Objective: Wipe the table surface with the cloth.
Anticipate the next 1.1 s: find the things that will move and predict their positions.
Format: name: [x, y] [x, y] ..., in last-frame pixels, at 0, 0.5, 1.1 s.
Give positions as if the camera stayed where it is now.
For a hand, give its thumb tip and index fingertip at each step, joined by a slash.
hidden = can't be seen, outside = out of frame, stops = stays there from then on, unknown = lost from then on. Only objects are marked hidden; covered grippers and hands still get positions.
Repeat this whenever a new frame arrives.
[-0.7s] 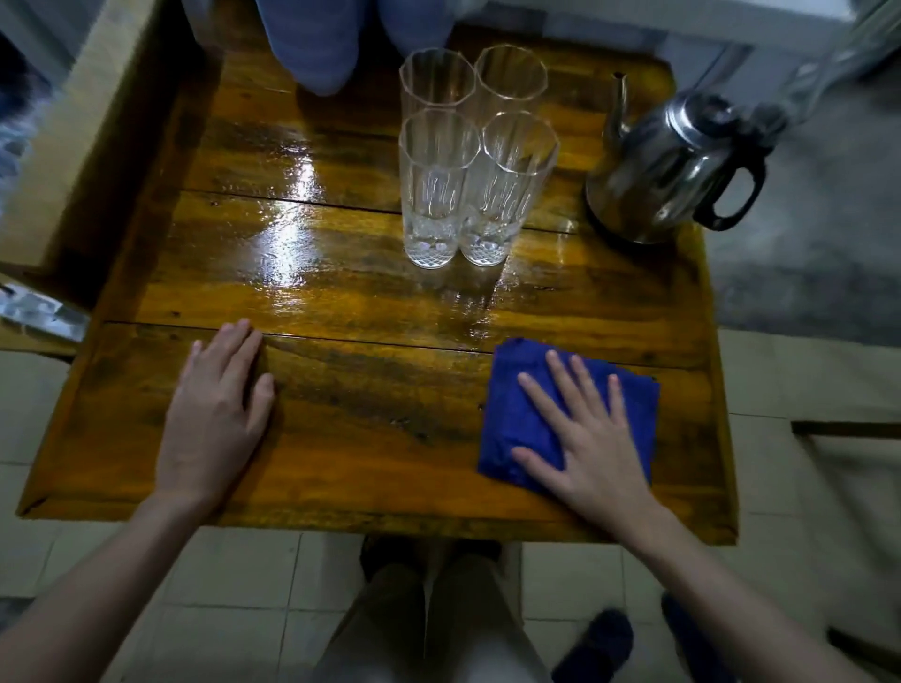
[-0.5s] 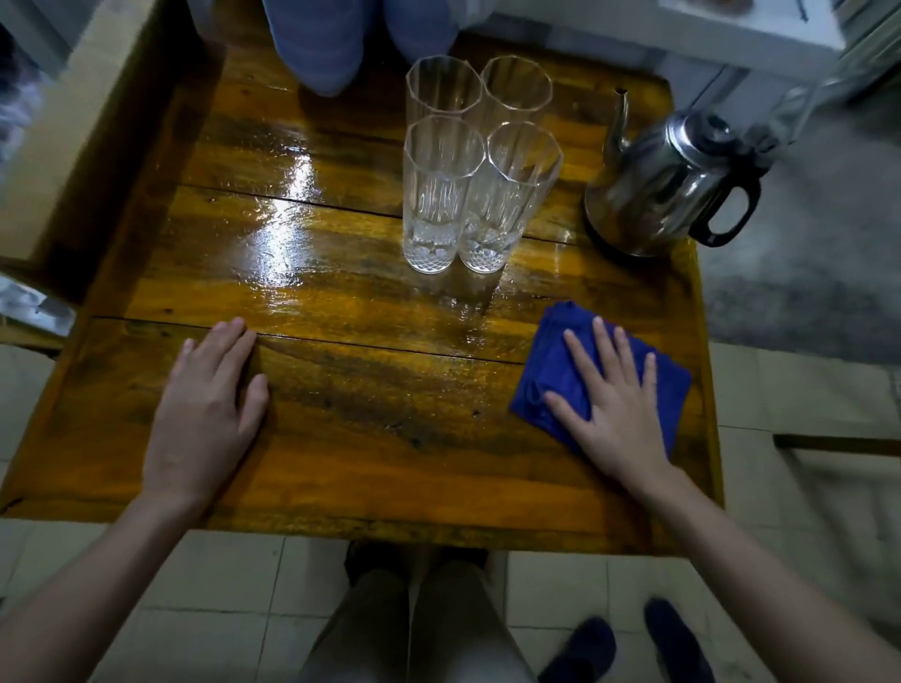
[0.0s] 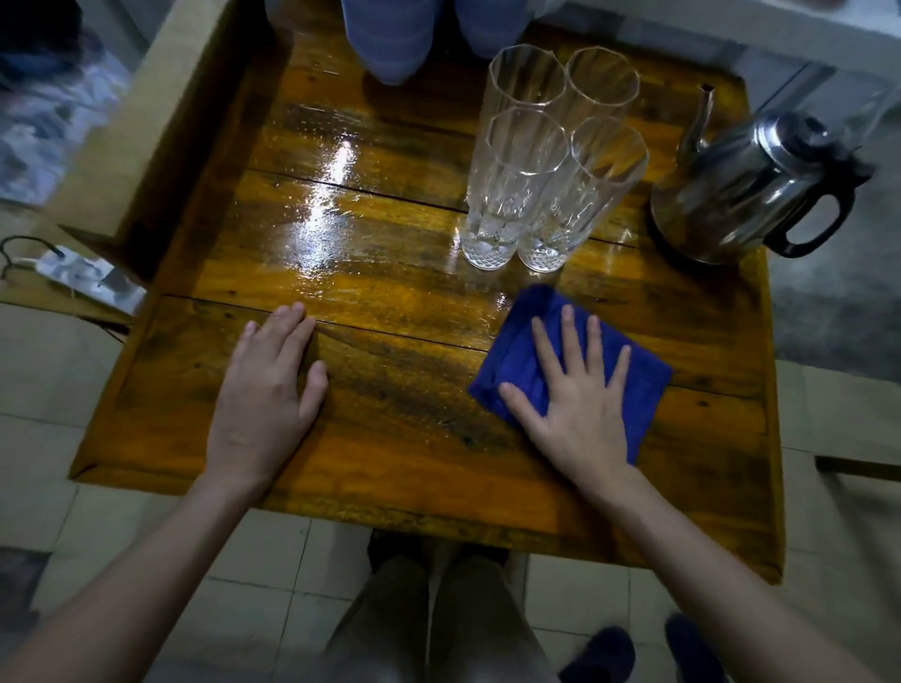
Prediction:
blue cloth: [570, 379] [399, 400] [578, 442]
left hand: [319, 360]/[306, 318] [286, 349]/[281, 301] [294, 352]/[287, 305]
right hand: [506, 383]/[540, 319] [328, 437]/[349, 354] [535, 473]/[548, 392]

